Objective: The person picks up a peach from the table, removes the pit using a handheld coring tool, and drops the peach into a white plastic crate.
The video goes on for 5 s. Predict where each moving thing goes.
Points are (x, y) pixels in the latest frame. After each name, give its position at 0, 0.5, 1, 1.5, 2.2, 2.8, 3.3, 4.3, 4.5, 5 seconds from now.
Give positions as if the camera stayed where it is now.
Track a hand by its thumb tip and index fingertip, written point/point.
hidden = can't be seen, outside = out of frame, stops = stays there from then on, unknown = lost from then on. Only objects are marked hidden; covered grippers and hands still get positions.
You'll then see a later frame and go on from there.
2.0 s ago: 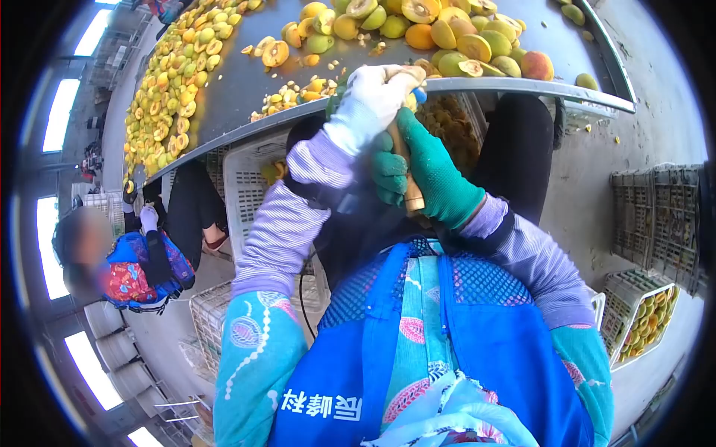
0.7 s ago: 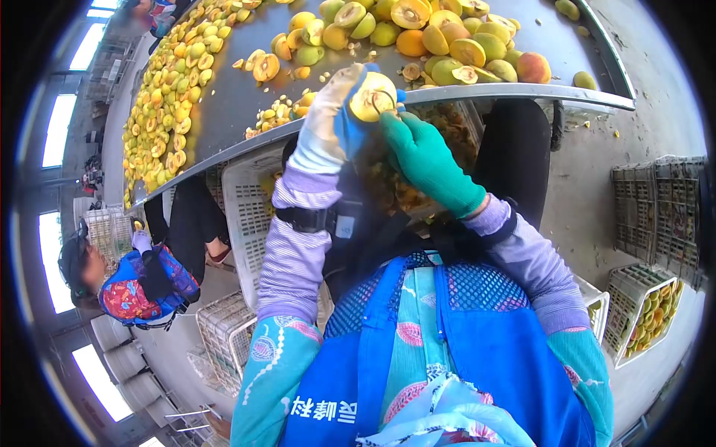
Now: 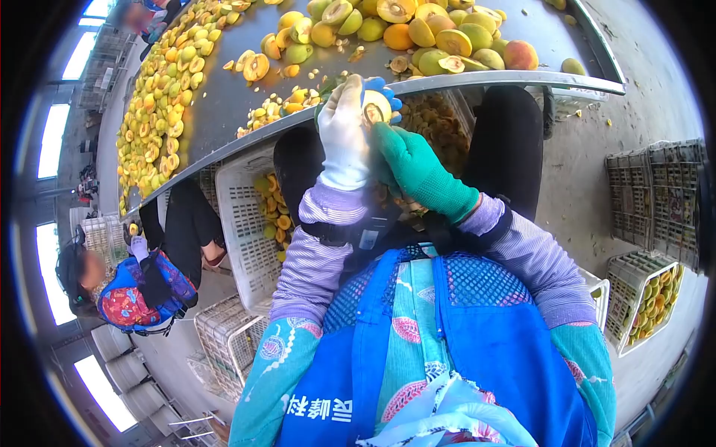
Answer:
wooden-handled coring tool: (383, 126) (385, 134) (393, 159) (400, 159) (384, 163) (367, 168) (393, 164) (399, 165) (408, 131) hidden
orange-yellow peach half: (256, 67) (256, 67) (256, 67) (255, 64) (344, 99) (365, 91) (389, 101) hidden hidden hidden
green-yellow peach half: (299, 53) (299, 53) (299, 53) (299, 53) (299, 53) (299, 53) (299, 53) (299, 53) (300, 52) (359, 94)
left hand: (352, 77)/(377, 82) (379, 77)/(393, 89) (341, 67)/(373, 79) (251, 65)/(248, 48) (318, 78)/(333, 77) (366, 64)/(363, 70) (379, 71)/(389, 79) (301, 63)/(279, 63) (309, 51)/(296, 42) (343, 77)/(353, 75)
right hand: (377, 136)/(368, 150) (386, 135)/(376, 156) (389, 112)/(382, 151) (391, 122)/(384, 151) (350, 113)/(357, 124) (360, 103)/(346, 140) (378, 106)/(371, 148) (393, 130)/(387, 160) (401, 95)/(391, 125) (363, 108)/(361, 122)

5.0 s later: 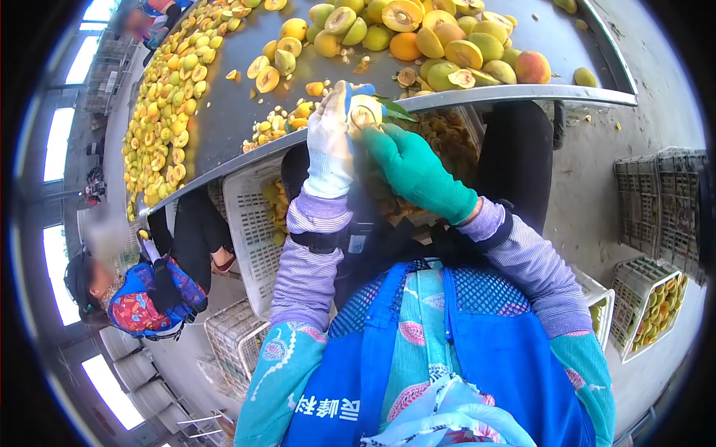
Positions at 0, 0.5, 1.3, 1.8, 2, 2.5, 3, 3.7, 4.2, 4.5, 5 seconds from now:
wooden-handled coring tool: hidden hidden (405, 181) (408, 201) (421, 197) (387, 134) (391, 160) (396, 198) (398, 194) (400, 192) (402, 188)
green-yellow peach half: (365, 114) (377, 123) (392, 125) (294, 155) hidden hidden hidden hidden hidden hidden hidden
yellow peach half: (284, 63) (284, 63) (284, 63) (284, 63) (284, 63) (312, 72) (354, 127) (366, 132) (378, 133) (385, 139) (399, 126)
left hand: (347, 98)/(357, 92) (357, 91)/(373, 99) (373, 84)/(406, 107) (279, 129)/(309, 129) (263, 112)/(254, 117) (324, 74)/(319, 59) (331, 105)/(352, 83) (357, 120)/(360, 104) (353, 106)/(367, 99) (377, 112)/(384, 105) (421, 99)/(414, 116)
right hand: (368, 132)/(367, 143) (379, 146)/(377, 180) (401, 140)/(397, 172) (402, 149)/(393, 194) (417, 160)/(413, 182) (374, 114)/(376, 127) (371, 144)/(381, 146) (382, 144)/(372, 181) (382, 156)/(378, 163) (377, 191)/(374, 162) (400, 132)/(383, 173)

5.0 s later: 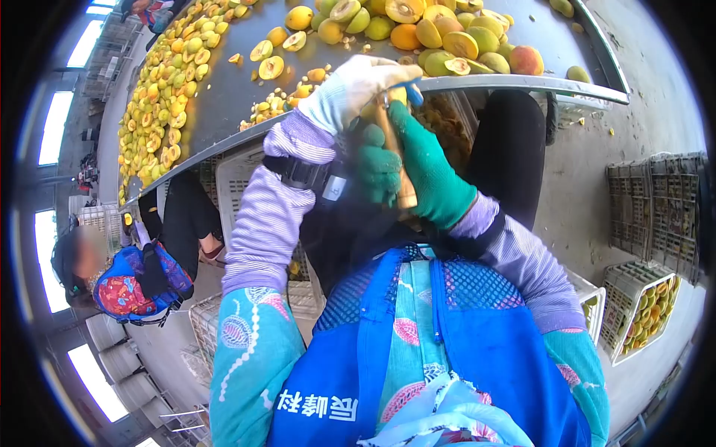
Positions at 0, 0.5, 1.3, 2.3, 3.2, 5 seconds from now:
wooden-handled coring tool: (395, 154) (397, 164) hidden (357, 151) (409, 127) (416, 177)
yellow peach half: (395, 97) (310, 110) hidden hidden hidden hidden
orange-yellow peach half: (271, 68) (271, 68) (326, 93) (336, 96) hidden hidden
green-yellow peach half: (262, 50) (262, 50) (262, 50) (262, 50) (273, 31) (249, 177)
left hand: (416, 75)/(409, 93) (284, 87)/(311, 84) (307, 73)/(323, 69) (321, 69)/(361, 86) (278, 24)/(276, 39) (245, 133)/(243, 144)
right hand: (396, 102)/(378, 138) (392, 117)/(384, 159) (341, 110)/(349, 120) (351, 111)/(341, 145) (404, 95)/(394, 126) (409, 142)/(400, 165)

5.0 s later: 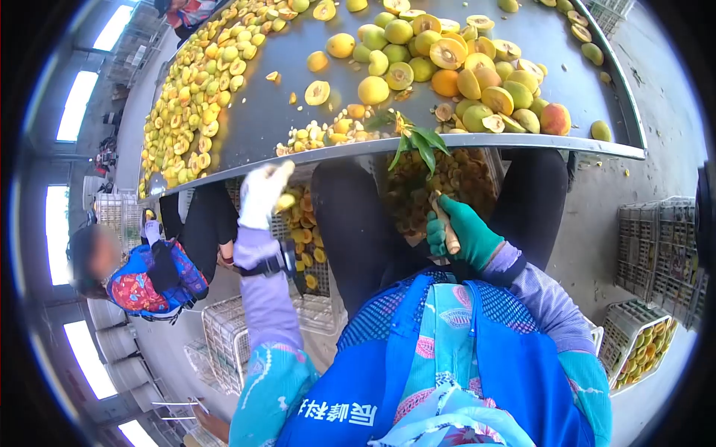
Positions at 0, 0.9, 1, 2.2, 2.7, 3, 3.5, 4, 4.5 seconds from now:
wooden-handled coring tool: (444, 223) hidden hidden (434, 210) (430, 212) (427, 213) (422, 215) (431, 204) (420, 218)
yellow peach half: (318, 93) (396, 150) (397, 151) hidden hidden hidden hidden hidden hidden
yellow peach half: (374, 91) (374, 91) (374, 91) (377, 88) (397, 138) (409, 145) (416, 148) (430, 142) (415, 164)
left hand: (287, 163)/(282, 171) (391, 138)/(396, 126) (391, 137)/(392, 122) (391, 94)/(364, 79) (376, 113)/(401, 114) (394, 118)/(407, 119) (413, 120)/(418, 129) (433, 116)/(437, 127) (430, 135)/(430, 154)
right hand: (441, 190)/(431, 212) (406, 170)/(400, 174) (404, 173)/(398, 174) (432, 176)/(422, 205) (414, 160)/(406, 165) (419, 165)/(406, 170) (426, 157)/(412, 198) (429, 156)/(415, 192) (411, 175)/(403, 209)

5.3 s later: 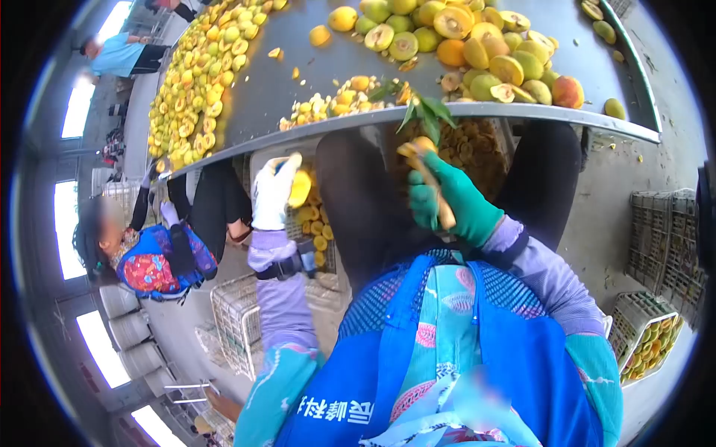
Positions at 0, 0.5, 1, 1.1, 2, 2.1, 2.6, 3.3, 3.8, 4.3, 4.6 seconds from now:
wooden-handled coring tool: (432, 188) (468, 147) (448, 156) (445, 157) (408, 176) (399, 177) (439, 190) hidden hidden hidden hidden
green-yellow peach half: (403, 46) (390, 61) (402, 113) (406, 116) (400, 112) (380, 118) hidden hidden hidden hidden hidden
green-yellow peach half: (379, 38) (379, 38) (379, 38) (379, 38) (379, 38) (379, 38) (379, 38) (419, 112) (424, 116) stops
left hand: (292, 156)/(290, 156) (394, 63)/(389, 41) (391, 86)/(401, 90) (389, 85)/(403, 91) (393, 80)/(408, 94) (361, 84)/(386, 92) (334, 52)/(322, 58) (407, 92)/(419, 88) (405, 86)/(414, 90) (396, 86)/(413, 87) (411, 89)/(423, 93)
right hand: (429, 150)/(419, 181) (468, 109)/(454, 133) (417, 129)/(410, 140) (416, 133)/(408, 142) (400, 129)/(390, 166) (389, 133)/(380, 171) (436, 154)/(425, 183) (429, 125)/(421, 133) (418, 156)/(413, 141) (430, 152)/(417, 138) (437, 138)/(422, 179)

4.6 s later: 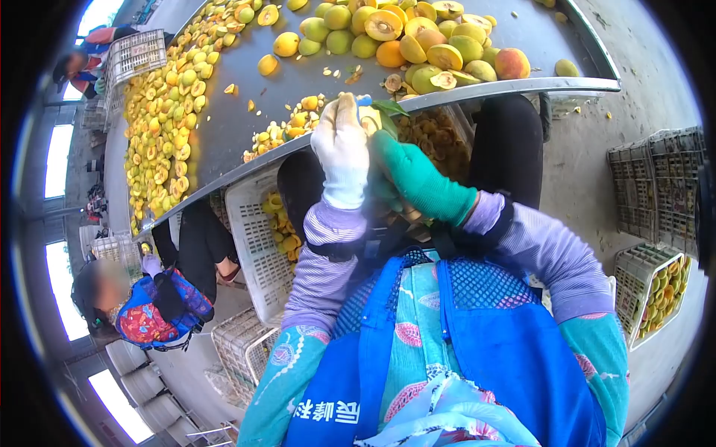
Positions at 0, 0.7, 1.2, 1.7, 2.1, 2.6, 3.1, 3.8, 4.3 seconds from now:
wooden-handled coring tool: hidden (370, 200) (405, 200) (381, 129) hidden hidden hidden (369, 183) (411, 161)
green-yellow peach half: (369, 121) (350, 145) hidden hidden hidden hidden hidden hidden hidden
small orange peach half: (268, 65) (268, 65) (268, 65) (274, 70) (335, 95) (351, 104) (357, 101) (323, 130) hidden
left hand: (346, 97)/(361, 98) (324, 111)/(354, 121) (253, 157)/(242, 159) (275, 66)/(275, 61) (309, 74)/(335, 75) (335, 76)/(349, 87) (334, 71)/(356, 80) (291, 110)/(322, 107) (311, 42)/(301, 37)
right hand: (378, 137)/(372, 180) (354, 155)/(358, 200) (385, 165)/(383, 196) (364, 99)/(364, 118) (342, 112)/(348, 116) (349, 154)/(341, 128) (361, 151)/(354, 122) (357, 143)/(361, 186) (402, 125)/(393, 155)

